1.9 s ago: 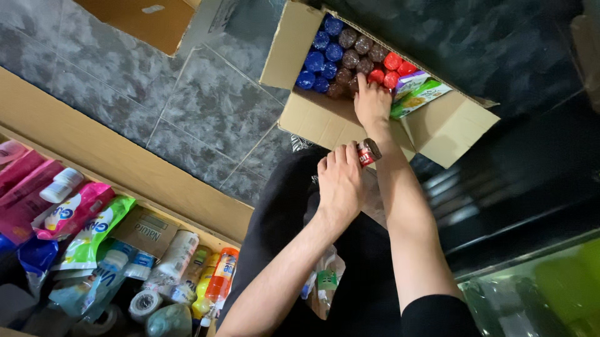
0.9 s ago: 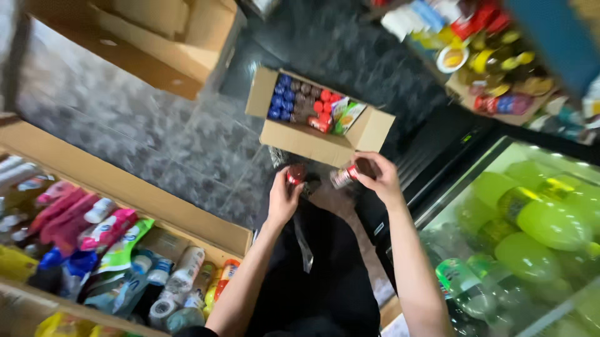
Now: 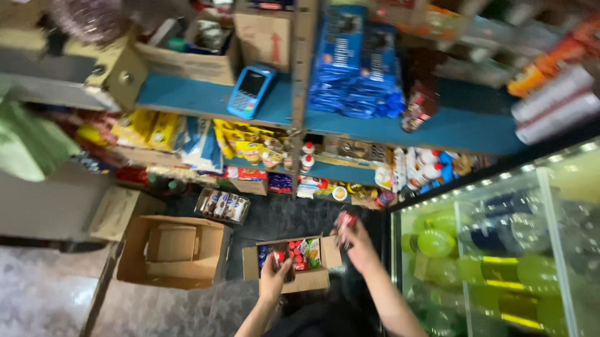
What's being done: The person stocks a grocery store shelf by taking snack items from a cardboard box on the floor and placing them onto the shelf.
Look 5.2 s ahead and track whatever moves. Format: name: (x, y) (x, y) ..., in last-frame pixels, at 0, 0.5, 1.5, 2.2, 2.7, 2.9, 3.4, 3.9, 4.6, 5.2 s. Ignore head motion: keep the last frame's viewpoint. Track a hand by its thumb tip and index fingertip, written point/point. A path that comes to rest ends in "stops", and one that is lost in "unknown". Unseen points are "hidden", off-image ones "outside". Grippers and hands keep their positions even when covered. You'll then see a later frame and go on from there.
brown cookie roll with red label: (280, 261) (354, 212) (370, 204) (374, 191) (376, 198) (389, 191) (450, 104) (425, 98) hidden hidden
brown cookie roll with red label: (345, 228) (454, 139) (430, 92) (429, 77) (429, 77) (429, 77) (429, 77) (429, 77) hidden hidden
left hand: (290, 260)/(284, 257) (361, 213)/(354, 202) (382, 207)/(372, 196) (383, 199)/(374, 189) (395, 206)/(370, 194) (404, 205)/(381, 189) (360, 213)/(357, 210) (358, 220)/(355, 218) (311, 263)/(310, 258) (295, 287)/(293, 288)
right hand: (340, 229)/(335, 218) (439, 150)/(450, 132) (415, 97)/(424, 83) (423, 122)/(436, 110) (373, 222)/(381, 200) (382, 210)/(391, 195) (441, 115)/(453, 102) (419, 104)/(427, 93) (403, 190)/(407, 185) (310, 284)/(309, 277)

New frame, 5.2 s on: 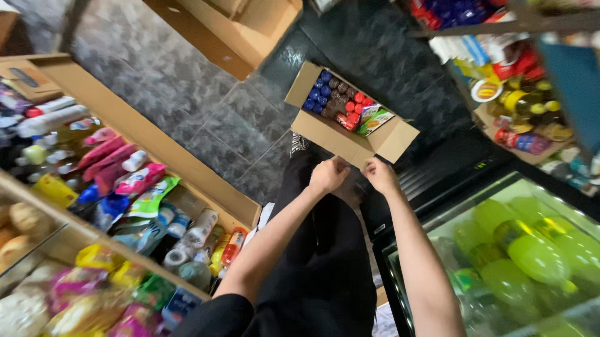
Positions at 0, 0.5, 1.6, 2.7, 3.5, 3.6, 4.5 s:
brown cookie roll with red label: (351, 93) (351, 93) (350, 88) (362, 142) (478, 286) (545, 327) outside
brown cookie roll with red label: (343, 100) (343, 100) (343, 95) (356, 151) (446, 293) (495, 328) outside
left hand: (349, 171)/(344, 166) (362, 187)/(359, 183) (358, 195)/(359, 188) (322, 159)/(322, 157) (419, 204)/(422, 201) (468, 212)/(471, 213) outside
right hand: (361, 169)/(365, 160) (341, 113)/(355, 100) (336, 102)/(352, 85) (353, 158)/(368, 136) (424, 292)/(475, 253) (470, 314)/(540, 272) outside

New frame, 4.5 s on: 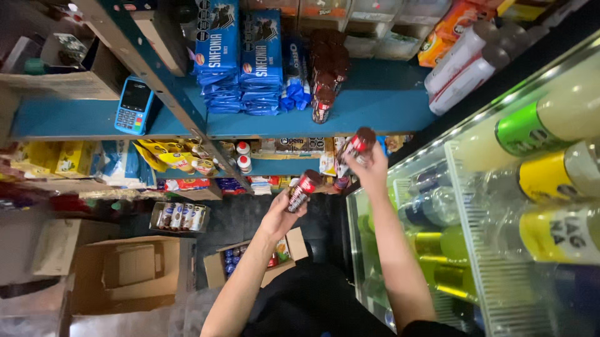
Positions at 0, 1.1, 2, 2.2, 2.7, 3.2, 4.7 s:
brown cookie roll with red label: (357, 148) (339, 88) (340, 85) (340, 85) (340, 85) (340, 85) hidden
brown cookie roll with red label: (303, 191) (321, 196) (320, 176) (324, 166) (338, 104) (339, 104) hidden
left hand: (285, 191)/(297, 191) (317, 205)/(318, 201) (319, 187)/(316, 176) (316, 183)/(315, 170) (290, 220)/(287, 215) (272, 231)/(270, 226) (260, 292)/(259, 292)
right hand: (341, 158)/(360, 134) (332, 102)/(346, 89) (316, 193)/(325, 171) (319, 183)/(327, 160) (328, 118)/(345, 99) (328, 117)/(347, 102) (256, 275)/(258, 268)

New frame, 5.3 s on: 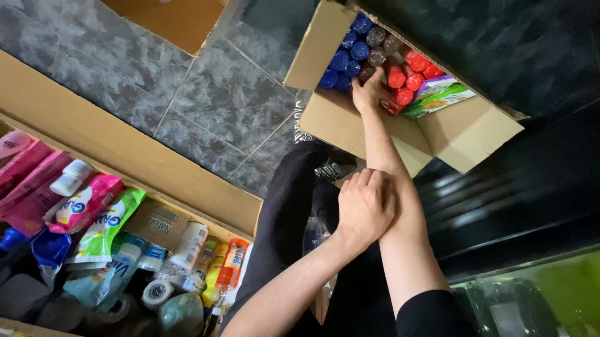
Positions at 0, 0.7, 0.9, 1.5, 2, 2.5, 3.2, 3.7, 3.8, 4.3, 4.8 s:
brown cookie roll with red label: (367, 74) (395, 99) (411, 141) (377, 167) (374, 176) (364, 203) outside outside hidden hidden hidden
brown cookie roll with red label: (360, 87) (376, 111) (381, 153) (355, 179) (351, 189) (344, 209) outside hidden hidden hidden hidden
brown cookie roll with red label: (377, 57) (377, 57) (377, 57) (377, 57) (380, 65) (392, 112) outside hidden hidden hidden hidden
left hand: (391, 190)/(380, 188) (376, 167)/(373, 161) (393, 154)/(356, 143) (372, 154)/(364, 153) (367, 162)/(364, 160) (358, 186)/(356, 179) outside unknown
right hand: (354, 73)/(373, 63) (386, 106)/(408, 96) (403, 148)/(419, 132) (387, 101)/(397, 94) (373, 77)/(381, 56) (386, 122)/(403, 111) outside unknown

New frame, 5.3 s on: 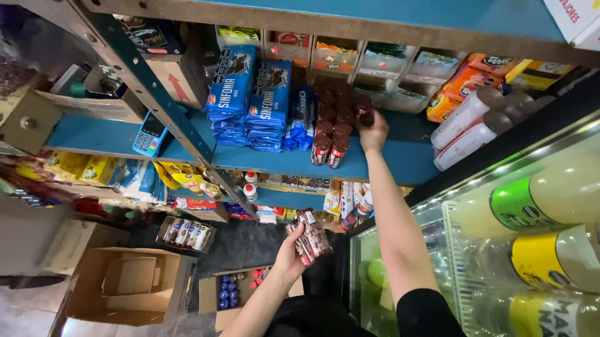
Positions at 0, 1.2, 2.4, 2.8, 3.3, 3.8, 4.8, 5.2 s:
brown cookie roll with red label: (315, 233) (297, 222) (369, 142) (361, 120) (355, 121) (356, 122) (354, 108) (353, 102)
brown cookie roll with red label: (302, 244) (286, 234) (294, 250) (296, 244) (294, 244) (293, 236) (325, 225) (365, 150)
brown cookie roll with red label: (365, 114) hidden (353, 91) stops
left hand: (305, 223)/(311, 224) (291, 215)/(295, 216) (307, 233)/(302, 233) (308, 228)/(303, 227) (305, 228)/(301, 226) (298, 217)/(299, 221) (307, 229)/(309, 233) (304, 237)/(316, 237)
right hand: (358, 110)/(365, 113) (346, 186)/(357, 183) (368, 140)/(388, 127) (355, 125)/(370, 112) (351, 127)/(359, 113) (350, 125)/(359, 113) (314, 230)/(327, 215) (353, 158)/(376, 142)

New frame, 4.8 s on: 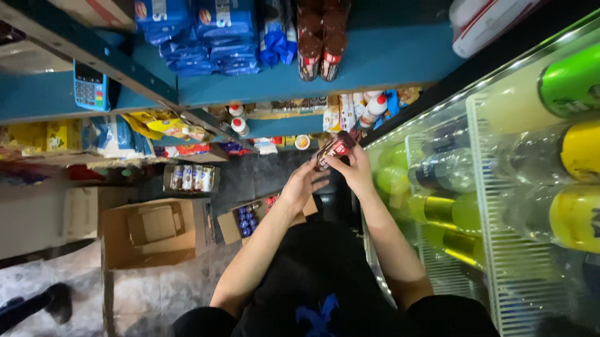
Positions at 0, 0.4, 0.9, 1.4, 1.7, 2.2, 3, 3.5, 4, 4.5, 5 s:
brown cookie roll with red label: (334, 151) (371, 50) (350, 17) hidden hidden hidden hidden hidden hidden hidden hidden
left hand: (314, 159)/(317, 163) (313, 168)/(325, 165) (303, 167)/(314, 165) (291, 190)/(300, 186) (280, 220)/(288, 217) (263, 244)/(266, 244) (290, 244)/(290, 243) (297, 256)/(301, 248) (299, 258)/(302, 251) (294, 256)/(299, 252) (290, 254)/(288, 256)
right hand: (323, 159)/(334, 140) (356, 64)/(384, 36) (339, 32)/(361, 11) (360, 68)/(372, 45) (336, 136)/(340, 128) (265, 229)/(265, 219) (262, 214)/(248, 210) (254, 211)/(246, 209) (255, 213)/(245, 207) (252, 215)/(244, 209) (257, 222)/(249, 213)

